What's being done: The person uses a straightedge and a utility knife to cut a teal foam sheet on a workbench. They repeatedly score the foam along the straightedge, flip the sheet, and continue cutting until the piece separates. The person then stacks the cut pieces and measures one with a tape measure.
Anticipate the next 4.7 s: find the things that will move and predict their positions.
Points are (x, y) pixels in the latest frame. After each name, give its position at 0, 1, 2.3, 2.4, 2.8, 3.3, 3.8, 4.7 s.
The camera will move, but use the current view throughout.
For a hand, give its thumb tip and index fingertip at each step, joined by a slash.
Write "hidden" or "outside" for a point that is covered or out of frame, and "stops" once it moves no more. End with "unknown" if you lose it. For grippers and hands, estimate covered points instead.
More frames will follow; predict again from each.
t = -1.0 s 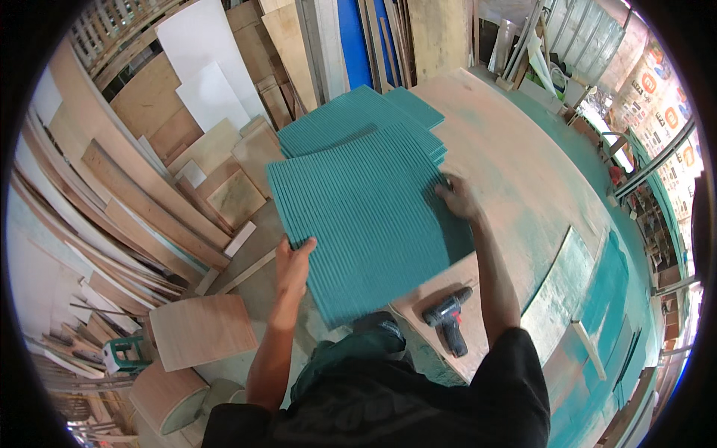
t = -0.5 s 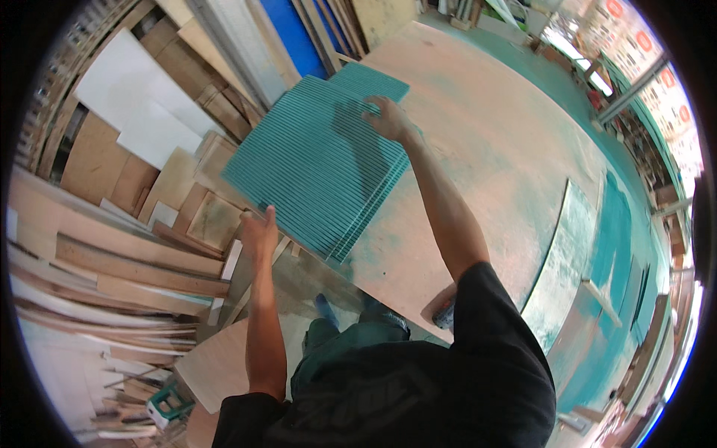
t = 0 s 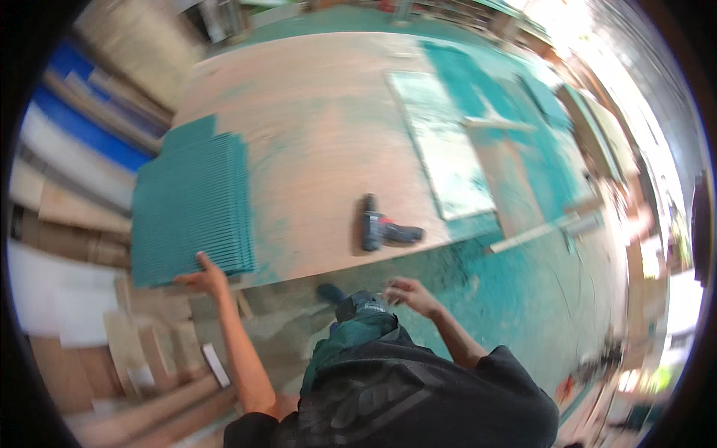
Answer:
grooved teal sheet: (187, 211) (206, 202) stops
smooth teal sheet: (547, 101) (547, 101) (547, 101) (547, 101) (547, 101) (541, 98) (540, 104) (542, 140)
left hand: (199, 250)/(175, 280) (367, 335)/(362, 332) (582, 222)/(576, 221) (582, 211)/(576, 211) (581, 183)/(575, 184) (537, 110)/(531, 109) (530, 117)/(525, 117) (537, 153)/(529, 158)
right hand: (388, 289)/(382, 285) (463, 371)/(461, 374) (550, 278)/(548, 282) (562, 255)/(559, 258) (582, 164)/(580, 166) (558, 120)/(558, 118) (558, 128)/(559, 128) (576, 177)/(575, 167)

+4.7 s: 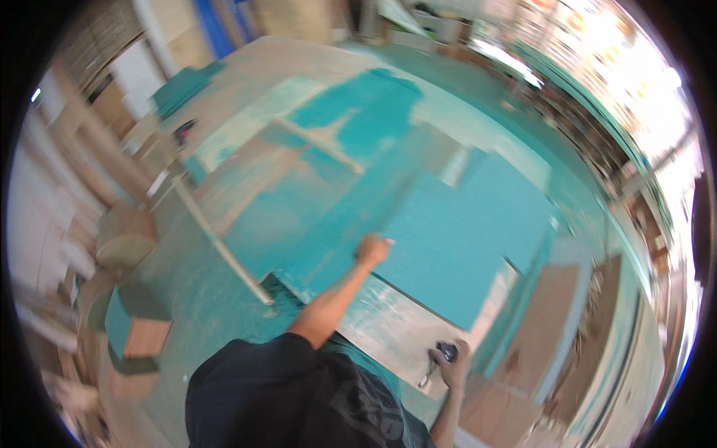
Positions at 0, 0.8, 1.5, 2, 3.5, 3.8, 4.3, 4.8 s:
smooth teal sheet: (446, 251) (441, 264) stops
black tape measure: (447, 352) (413, 352) (482, 337) (492, 343) (440, 400) (437, 390) (434, 386) (433, 385)
left hand: (397, 243)/(383, 242) (415, 340)/(409, 338) (359, 265)/(359, 259) (359, 266)/(358, 260) (414, 323)/(420, 283) (413, 319)/(420, 288) stops
right hand: (446, 353)/(468, 343) (400, 353)/(421, 341) (469, 338)/(476, 326) (485, 340)/(485, 335) (448, 386)/(445, 389) (448, 379)/(447, 379) stops

